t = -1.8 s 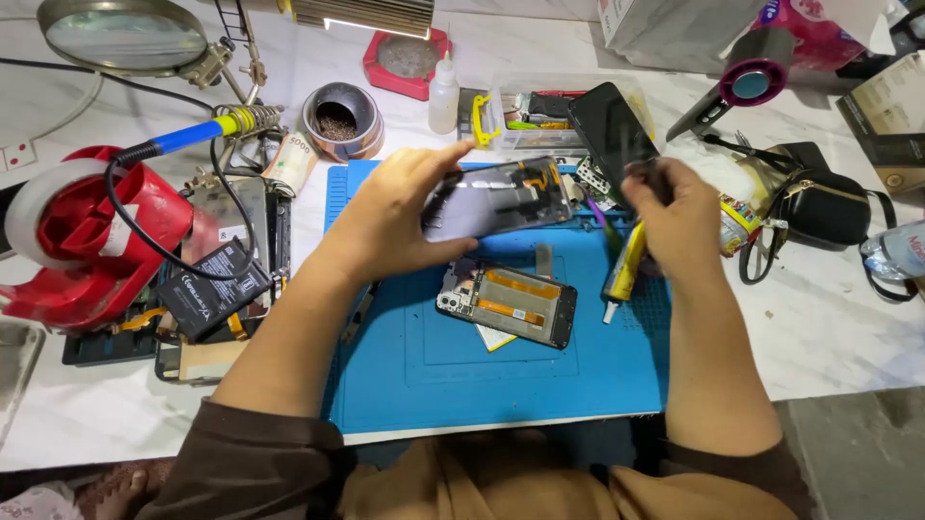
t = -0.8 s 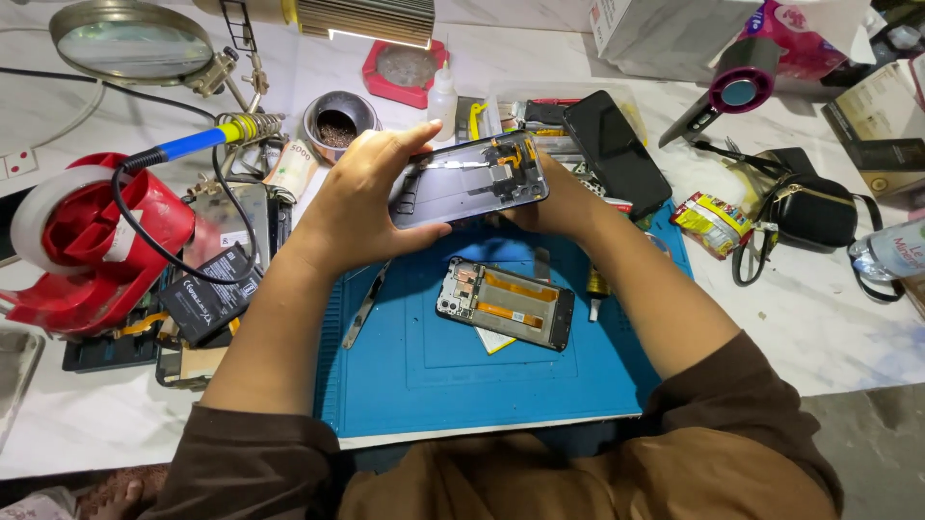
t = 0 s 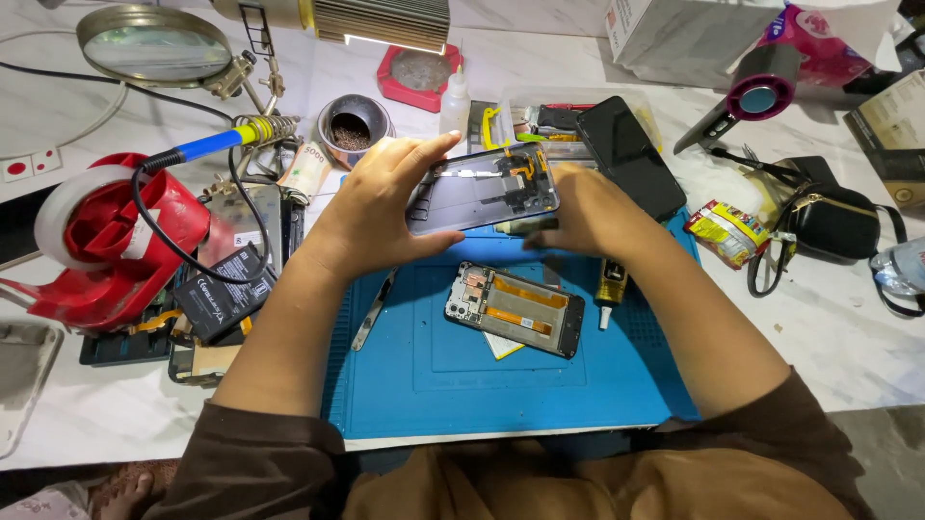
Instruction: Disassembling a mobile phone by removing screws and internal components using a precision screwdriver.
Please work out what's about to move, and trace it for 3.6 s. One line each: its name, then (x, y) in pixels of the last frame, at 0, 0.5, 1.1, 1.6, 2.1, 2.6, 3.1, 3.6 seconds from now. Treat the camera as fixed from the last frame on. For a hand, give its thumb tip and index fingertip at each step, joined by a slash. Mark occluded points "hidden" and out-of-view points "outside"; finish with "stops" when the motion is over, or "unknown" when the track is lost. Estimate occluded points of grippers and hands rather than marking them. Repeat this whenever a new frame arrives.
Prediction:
dark phone back cover: (481, 189) (490, 245) (491, 242) stops
opened phone body with orange flex cables: (515, 309) (515, 309) (510, 310) (504, 312) (499, 326) (503, 334) stops
silver precision screwdriver: hidden hidden (541, 306) (528, 308) (525, 325) (555, 301) (817, 169) (843, 186)
left hand: (460, 236)/(458, 136) (476, 274)/(491, 200) (478, 275)/(489, 199) (475, 270)/(488, 193) (472, 274)/(489, 196) (475, 262)/(485, 207) (414, 192)/(422, 197) (422, 230)/(416, 229)
right hand: (538, 236)/(538, 206) (552, 207)/(545, 183) (566, 289)/(547, 289) (540, 289)/(508, 271) (526, 301)/(495, 289) (528, 284)/(509, 264) (795, 143)/(789, 134) (833, 191)/(819, 182)

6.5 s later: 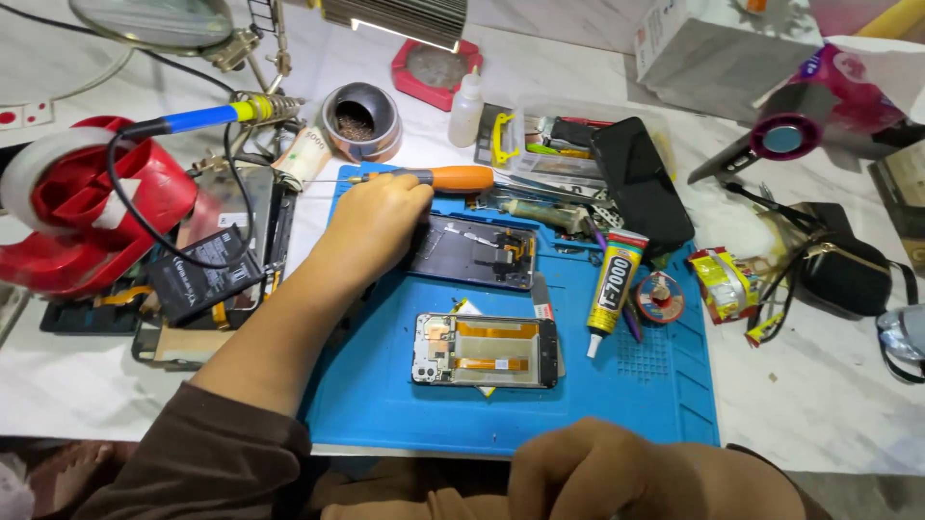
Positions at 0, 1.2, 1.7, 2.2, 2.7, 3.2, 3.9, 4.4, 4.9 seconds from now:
silver precision screwdriver: hidden hidden hidden (643, 300) (573, 273) (535, 261) (558, 260) (559, 272) (542, 281)
left hand: (415, 206)/(421, 207) (439, 254)/(434, 257) (441, 267)/(443, 279) (446, 280)/(445, 282) (439, 282)/(453, 283) (463, 289)/(480, 273) (480, 282)/(513, 236) (483, 277)/(525, 225) (485, 285)/(523, 210)

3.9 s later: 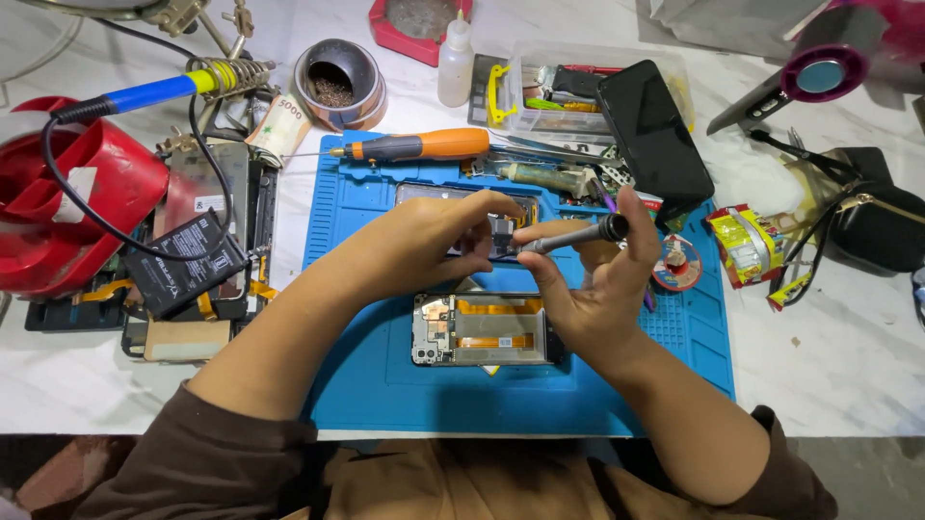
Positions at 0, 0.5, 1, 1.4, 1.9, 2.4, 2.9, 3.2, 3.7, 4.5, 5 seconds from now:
silver precision screwdriver: (567, 238) (568, 252) (549, 263) (547, 268) (548, 264) (541, 257) (484, 280) (482, 275) (480, 284) (453, 316) (443, 323)
left hand: (482, 262)/(517, 210) (484, 258)/(529, 199) (487, 266)/(526, 182) (489, 271)/(522, 174) (494, 266)/(523, 173) (490, 234)/(492, 165) (451, 207)/(442, 206) (445, 197)/(436, 200) (437, 197)/(434, 197) stops
right hand: (525, 260)/(628, 188) (524, 268)/(633, 207) (515, 275)/(613, 234) (514, 275)/(606, 244) (517, 272)/(605, 251) (506, 275)/(591, 235) (468, 298)/(515, 241) (468, 291)/(506, 239) (462, 301)/(505, 251) (435, 336)/(468, 281) (428, 339)/(452, 293)

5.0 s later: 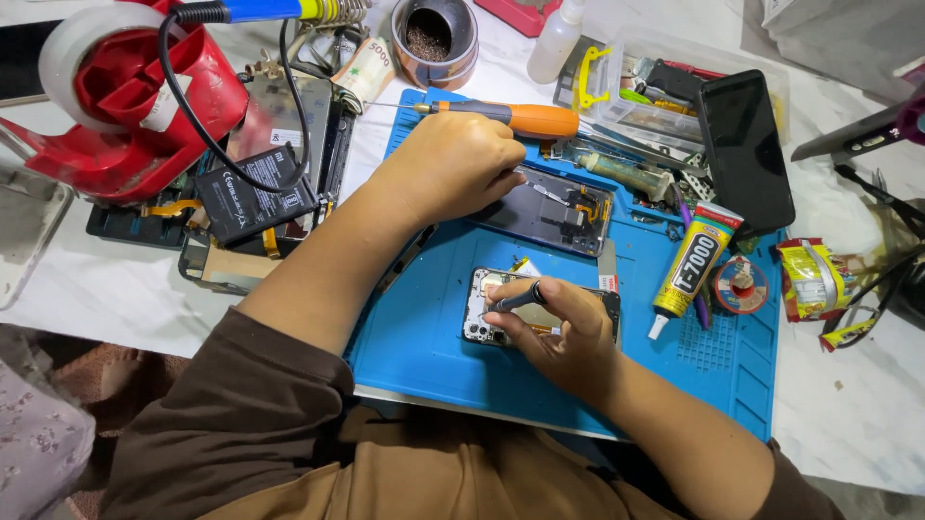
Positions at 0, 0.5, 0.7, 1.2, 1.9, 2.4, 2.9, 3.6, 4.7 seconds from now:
silver precision screwdriver: (515, 299) (486, 326) (495, 321) (482, 335) (488, 331) (515, 312) (543, 294) (584, 150) (587, 132)
yellow and red snack packet: (814, 277) (814, 277) (814, 277) (814, 277) (814, 277) (814, 277) (814, 277) (814, 277) (812, 244)
left hand: (513, 171)/(506, 170) (513, 172)/(507, 172) (513, 173)/(507, 173) (517, 172)/(489, 168) (491, 150)/(487, 150) (506, 170)/(520, 159) (555, 185)/(554, 195) (555, 202)/(557, 183) (554, 184)/(548, 169)
right hand: (489, 312)/(538, 269) (490, 332)/(478, 314) (481, 332)/(482, 316) (491, 349)/(487, 335) (496, 345)/(494, 330) (488, 337)/(494, 337) (515, 302)/(529, 275) (811, 244)/(869, 225) (829, 254)/(835, 236)

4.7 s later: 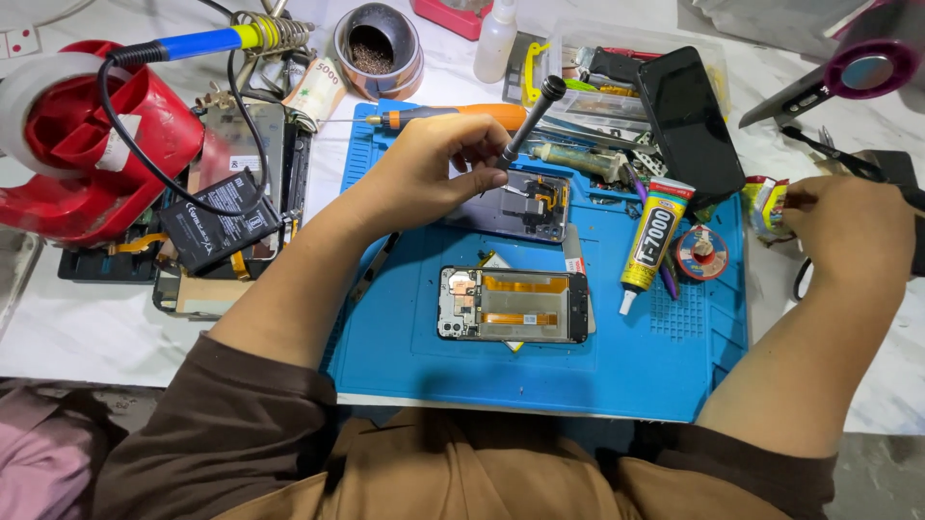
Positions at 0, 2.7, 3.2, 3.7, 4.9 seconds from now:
silver precision screwdriver: (528, 126) (511, 119) (515, 122) (521, 127) (627, 199)
yellow and red snack packet: (769, 207) (778, 165) stops
left hand: (505, 178)/(497, 165) (487, 159)/(492, 143) (488, 162)/(491, 147) (494, 174)/(495, 159) (438, 134)/(491, 110)

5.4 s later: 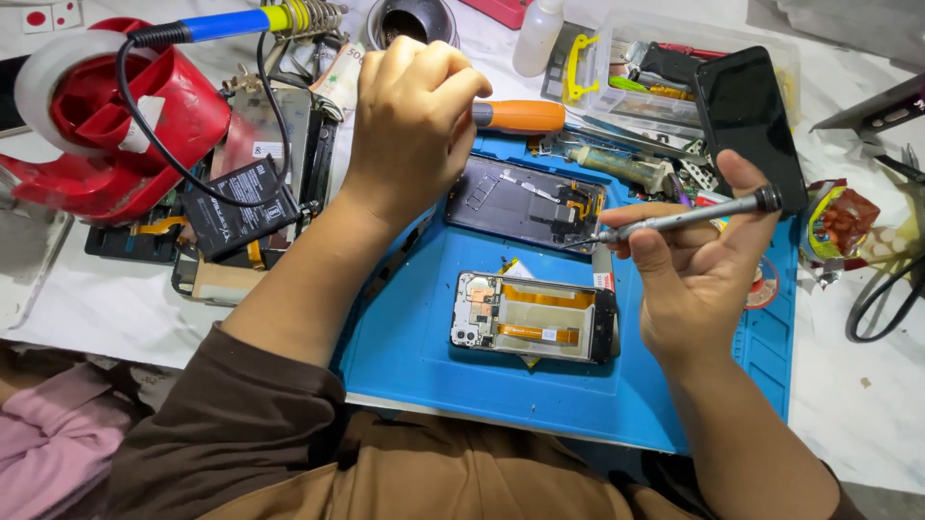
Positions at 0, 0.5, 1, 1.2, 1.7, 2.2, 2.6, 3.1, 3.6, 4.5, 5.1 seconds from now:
silver precision screwdriver: (679, 220) (843, 219) (902, 230) (907, 234) (911, 231) (914, 231) (897, 232) (855, 216) (640, 180) (640, 178) (646, 184)
left hand: (462, 100)/(473, 99) (502, 166)/(505, 182) (477, 133)/(504, 147) (472, 141)/(497, 151) (519, 162)/(516, 178) (563, 226)/(585, 224) (565, 206)/(564, 221) (550, 183)/(545, 195) (545, 195)/(528, 196) (554, 227)/(540, 214) (554, 224)/(548, 220)
right hand: (643, 225)/(714, 168) (832, 214)/(804, 218) outside/(906, 217) outside/(900, 220) (865, 231)/outside (846, 219)/outside (824, 223)/outside (782, 201)/outside (608, 193)/(688, 132) (613, 188)/(695, 126) (610, 197)/(710, 133)

